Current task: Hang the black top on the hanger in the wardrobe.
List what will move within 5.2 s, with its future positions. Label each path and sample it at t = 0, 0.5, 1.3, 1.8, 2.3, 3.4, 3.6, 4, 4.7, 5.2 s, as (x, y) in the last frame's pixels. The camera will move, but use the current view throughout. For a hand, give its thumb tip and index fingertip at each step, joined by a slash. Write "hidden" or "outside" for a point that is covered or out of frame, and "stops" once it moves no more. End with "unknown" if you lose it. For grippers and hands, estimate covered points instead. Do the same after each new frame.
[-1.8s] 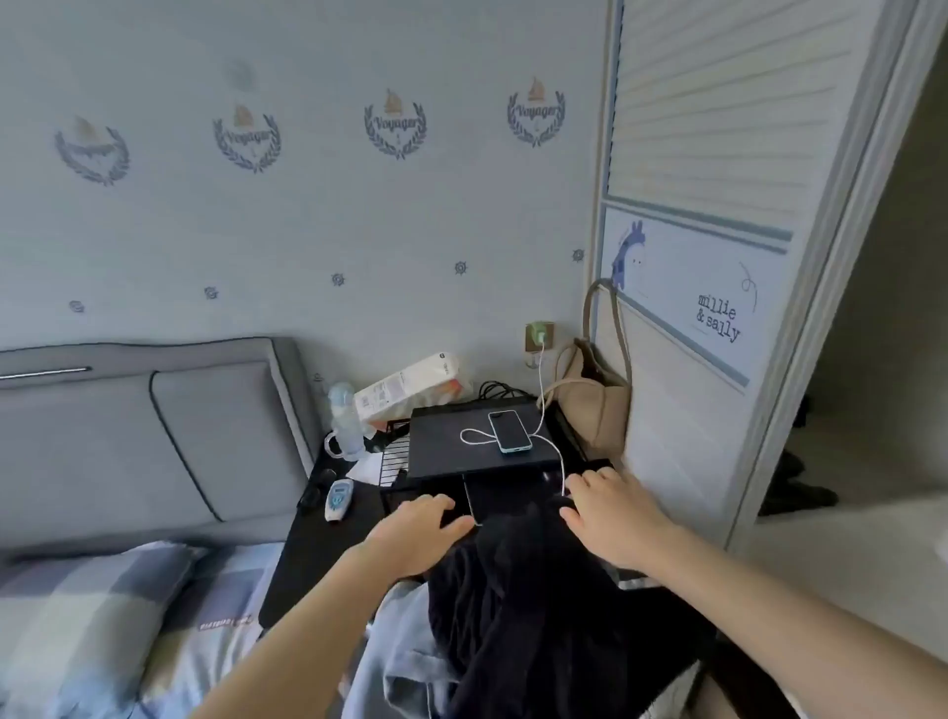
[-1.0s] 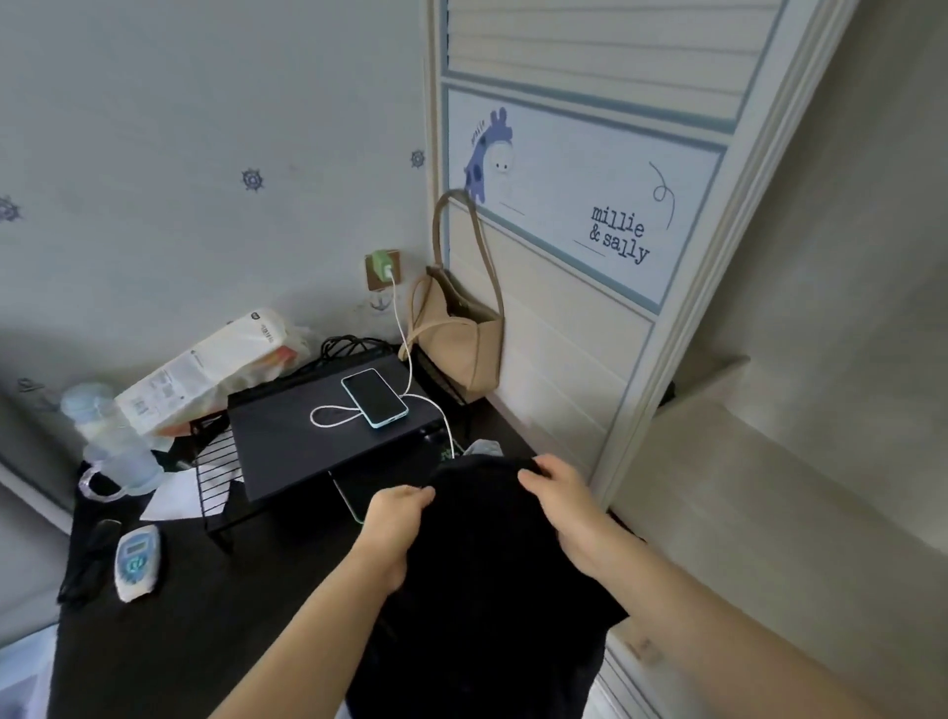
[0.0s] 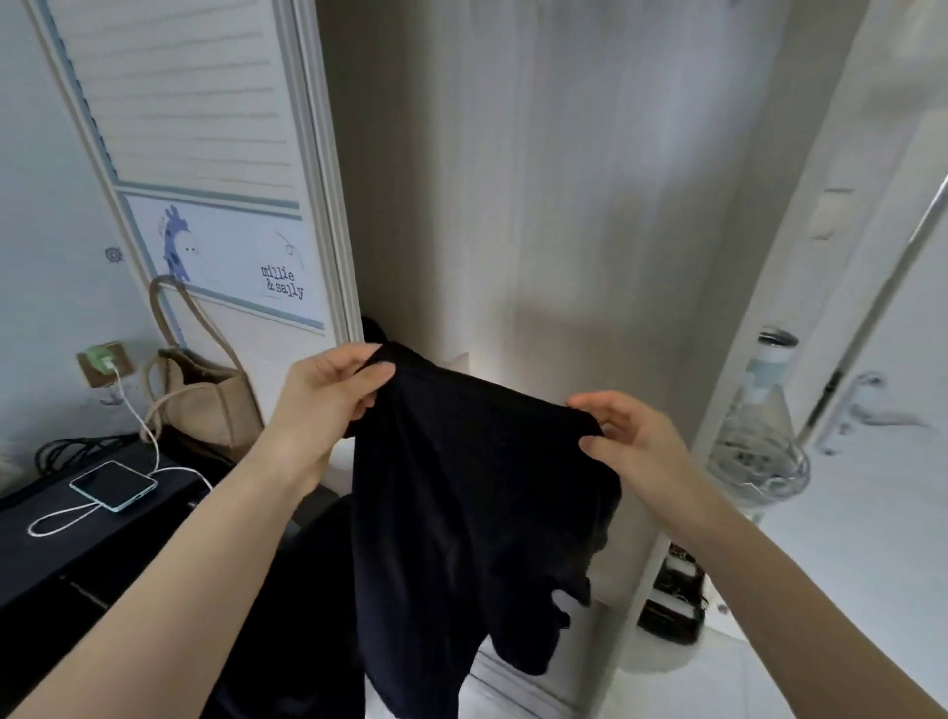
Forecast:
black T-shirt: (467, 511) (565, 508) (496, 478) (539, 473) (577, 488) (512, 458) (505, 482) (545, 537) (550, 395) (490, 321)
left hand: (391, 371)/(404, 363) (449, 283)/(461, 290) (335, 224)/(345, 227) (360, 292)/(376, 306) (432, 332)/(414, 355) (442, 167)/(440, 182) (435, 248)/(433, 259) (490, 415)/(474, 443) (457, 367)/(453, 368) (439, 215)/(450, 223)
right hand: (581, 444)/(563, 408) (672, 403)/(686, 415) (601, 404)/(594, 430) (647, 245)/(632, 263) (705, 258)/(702, 293) (566, 421)/(537, 468) (608, 397)/(600, 392) (584, 327)/(568, 314) (572, 178)/(570, 192) (565, 233)/(590, 234)

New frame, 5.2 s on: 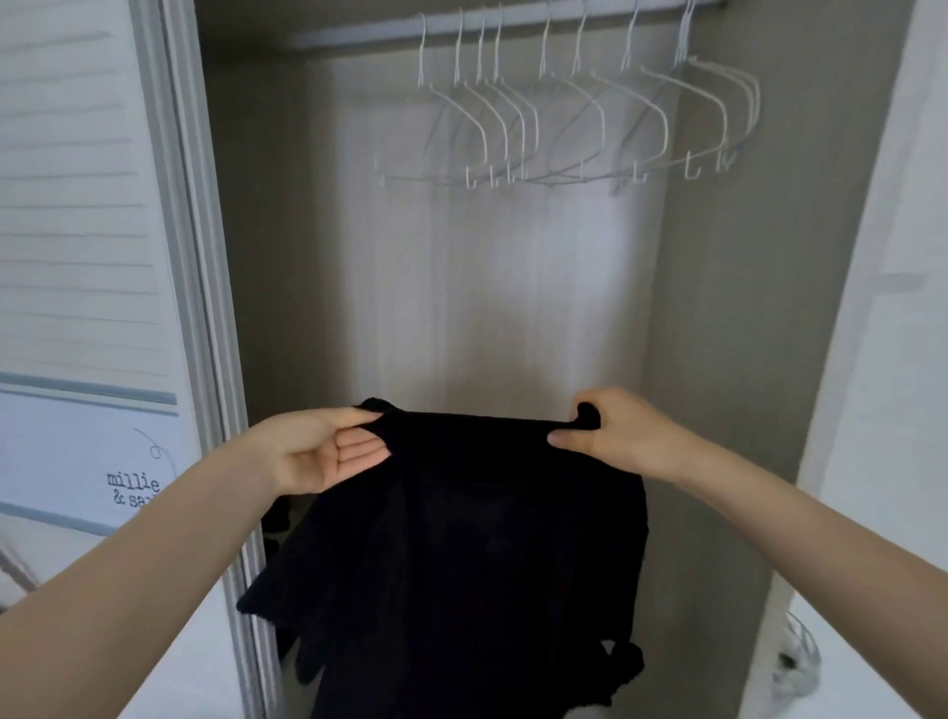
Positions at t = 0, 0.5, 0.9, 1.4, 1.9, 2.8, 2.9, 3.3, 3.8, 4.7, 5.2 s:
black T-shirt: (467, 563) (421, 492) (445, 470) (455, 394) (489, 337) (473, 350) (465, 356) (440, 395) (440, 461) (388, 481) (428, 467)
white wire hanger: (704, 116) (704, 116) (704, 116) (704, 116) (691, 113) (701, 97) (702, 96) (701, 147) (650, 355) (505, 381) (477, 383)
left hand: (386, 423)/(396, 423) (367, 358)/(379, 371) (410, 314)/(410, 324) (473, 237)/(455, 260) (492, 204)/(465, 223) (482, 230)/(454, 242) (475, 231)/(449, 244) (454, 256)/(424, 272) (447, 310)/(432, 324) (423, 349)/(409, 372) (466, 297)/(483, 303)
right hand: (547, 436)/(579, 439) (525, 412)/(525, 422) (521, 411)/(526, 415) (586, 141)/(573, 159) (685, 55)/(712, 45) (709, 68)/(715, 72) (713, 68)/(718, 78) (698, 131)/(691, 143) (653, 342)/(633, 343) (608, 375)/(606, 377) (551, 386)/(537, 418)

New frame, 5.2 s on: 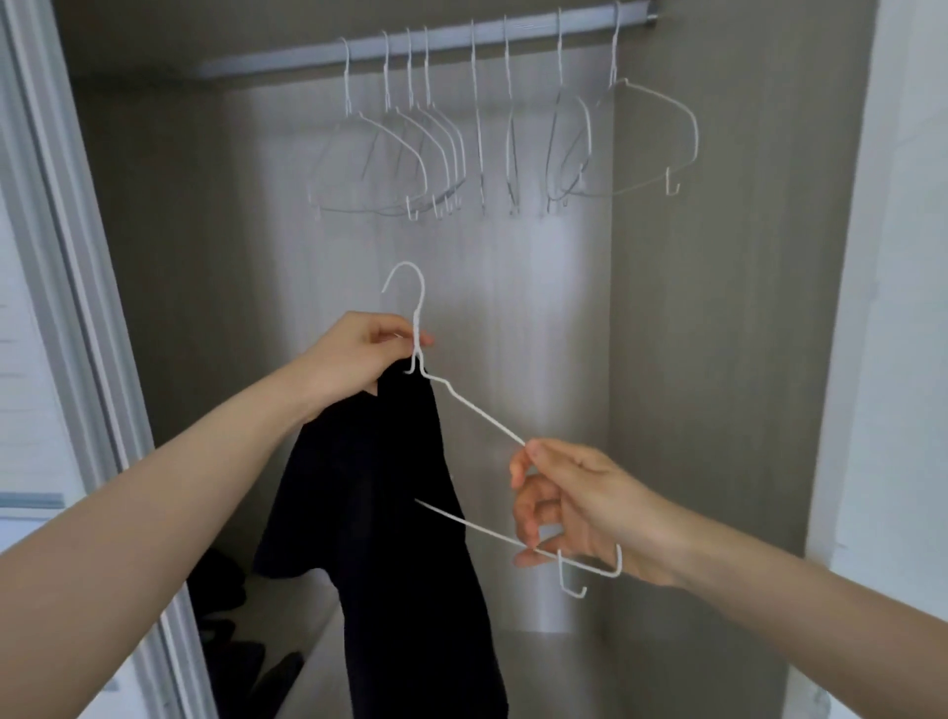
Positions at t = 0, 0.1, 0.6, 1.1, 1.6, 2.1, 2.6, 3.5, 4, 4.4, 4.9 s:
black T-shirt: (388, 549) (393, 542) (381, 512) (369, 512) (395, 554) (468, 541) (456, 559) (442, 514) (626, 487) (738, 444) (656, 341)
white wire hanger: (437, 437) (441, 423) (439, 388) (400, 357) (349, 385) (444, 353) (457, 352) (412, 343) (521, 282) (635, 193) (642, 58)
left hand: (416, 343)/(436, 347) (413, 339)/(419, 356) (439, 299)/(415, 333) (383, 269)/(372, 317) (356, 314)/(353, 333) (358, 350)/(342, 380) (367, 342)/(331, 379) (326, 362)/(332, 377) (478, 312)/(491, 331) (635, 243)/(636, 226) (734, 237)/(644, 146)
right hand: (522, 444)/(510, 483) (534, 433)/(525, 476) (548, 391)/(471, 432) (459, 554)/(462, 564) (553, 426)/(571, 447) (592, 352)/(601, 380) (577, 350)/(572, 381) (566, 384)/(540, 410) (684, 286)/(634, 325) (776, 165)/(728, 220) (680, 32)/(668, 58)

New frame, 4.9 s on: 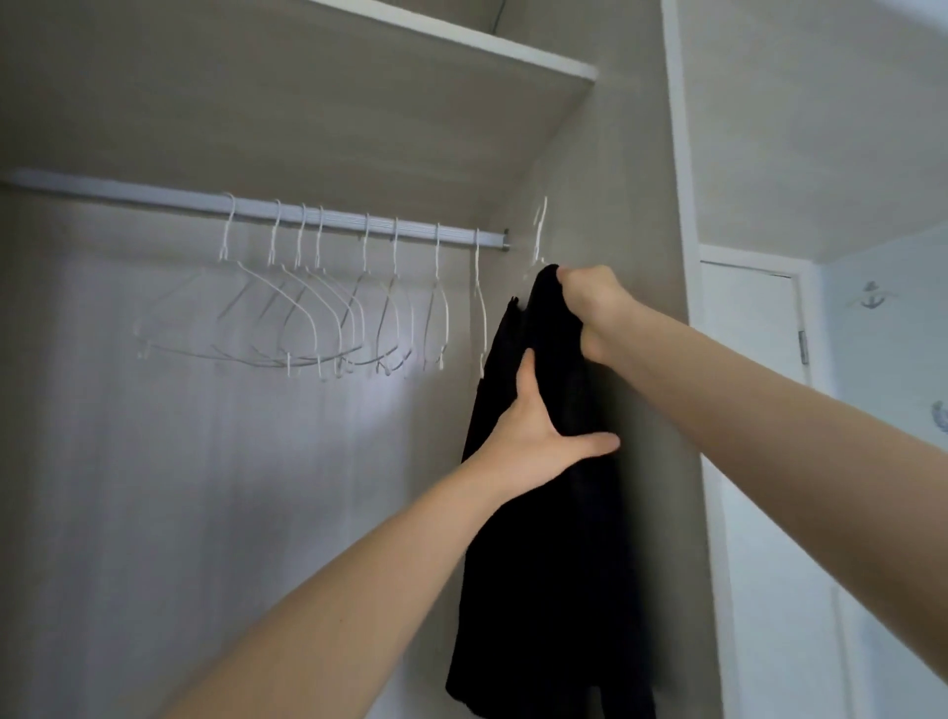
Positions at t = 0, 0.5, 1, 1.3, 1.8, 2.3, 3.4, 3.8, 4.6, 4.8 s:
black T-shirt: (555, 519) (506, 453) (497, 481) (509, 504) (568, 529) stops
white wire hanger: (536, 289) (501, 284) (502, 307) (505, 312) (516, 308) stops
left hand: (623, 436)/(535, 349) (503, 419)/(501, 407) (504, 486)/(501, 467) (515, 487)/(509, 482) (473, 548)/(472, 523) unknown
right hand: (559, 277)/(547, 289) (519, 276)/(512, 278) (523, 308)/(520, 311) (535, 343)/(548, 327) (526, 496)/(524, 422) outside unknown

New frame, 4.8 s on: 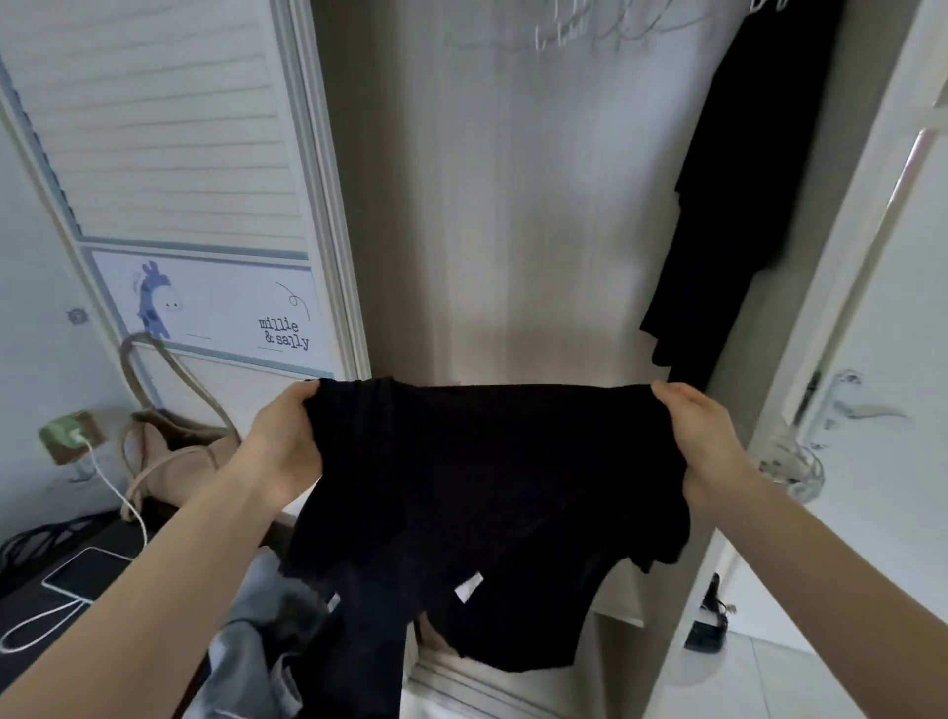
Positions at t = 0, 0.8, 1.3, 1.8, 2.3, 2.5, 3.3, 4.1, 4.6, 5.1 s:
black top with white label: (481, 511) (454, 428) (480, 529) (557, 511) (604, 440) (606, 450) (583, 447) (538, 267) (514, 237) (528, 204)
left hand: (322, 386)/(349, 387) (459, 269)/(485, 208) (417, 383)/(438, 360) (566, 401)/(528, 298) (493, 400)/(478, 417) (471, 367)/(488, 385) (453, 307)/(451, 318) (480, 162)/(492, 166) (533, 120)/(533, 135) (553, 102)/(550, 124)
right hand: (649, 384)/(633, 395) (575, 492)/(621, 476) (590, 420)/(585, 409) (562, 315)/(528, 256) (671, 218)/(643, 175) (680, 249)/(676, 192) (631, 310)/(630, 308) (606, 197)/(606, 203) (646, 56)/(642, 68) outside

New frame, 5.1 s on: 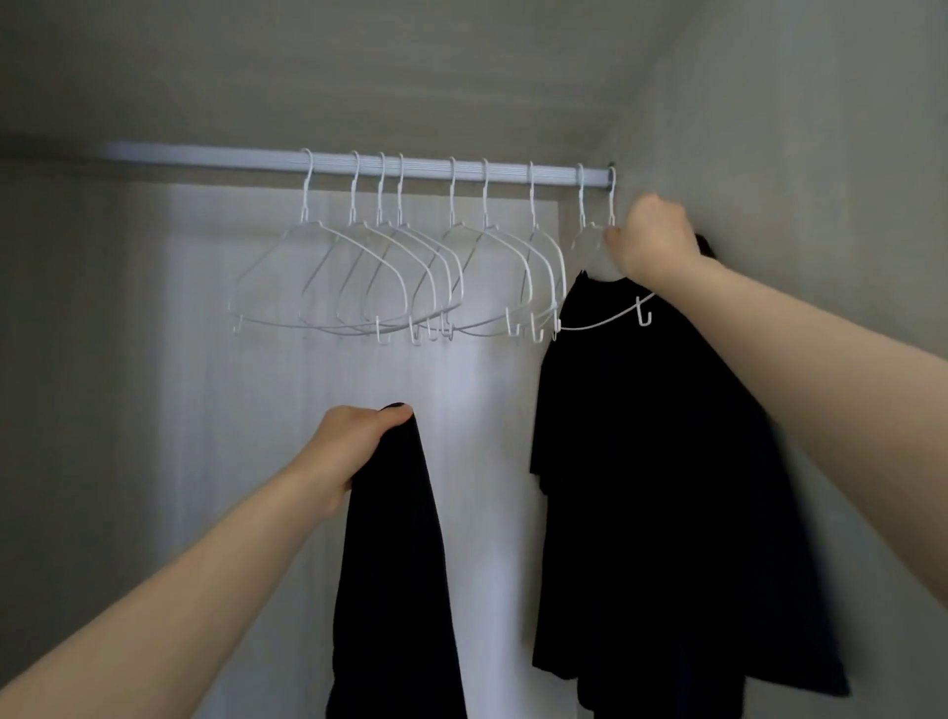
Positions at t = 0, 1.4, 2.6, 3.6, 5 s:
black top with white label: (393, 578) outside outside hidden outside
white wire hanger: (600, 274) (706, 466) (714, 718) outside (520, 506)
left hand: (415, 407)/(408, 431) (450, 495)/(441, 533) (858, 575)/(671, 617) outside (393, 506)/(358, 574)
right hand: (613, 229)/(639, 223) (878, 483)/(837, 496) unknown

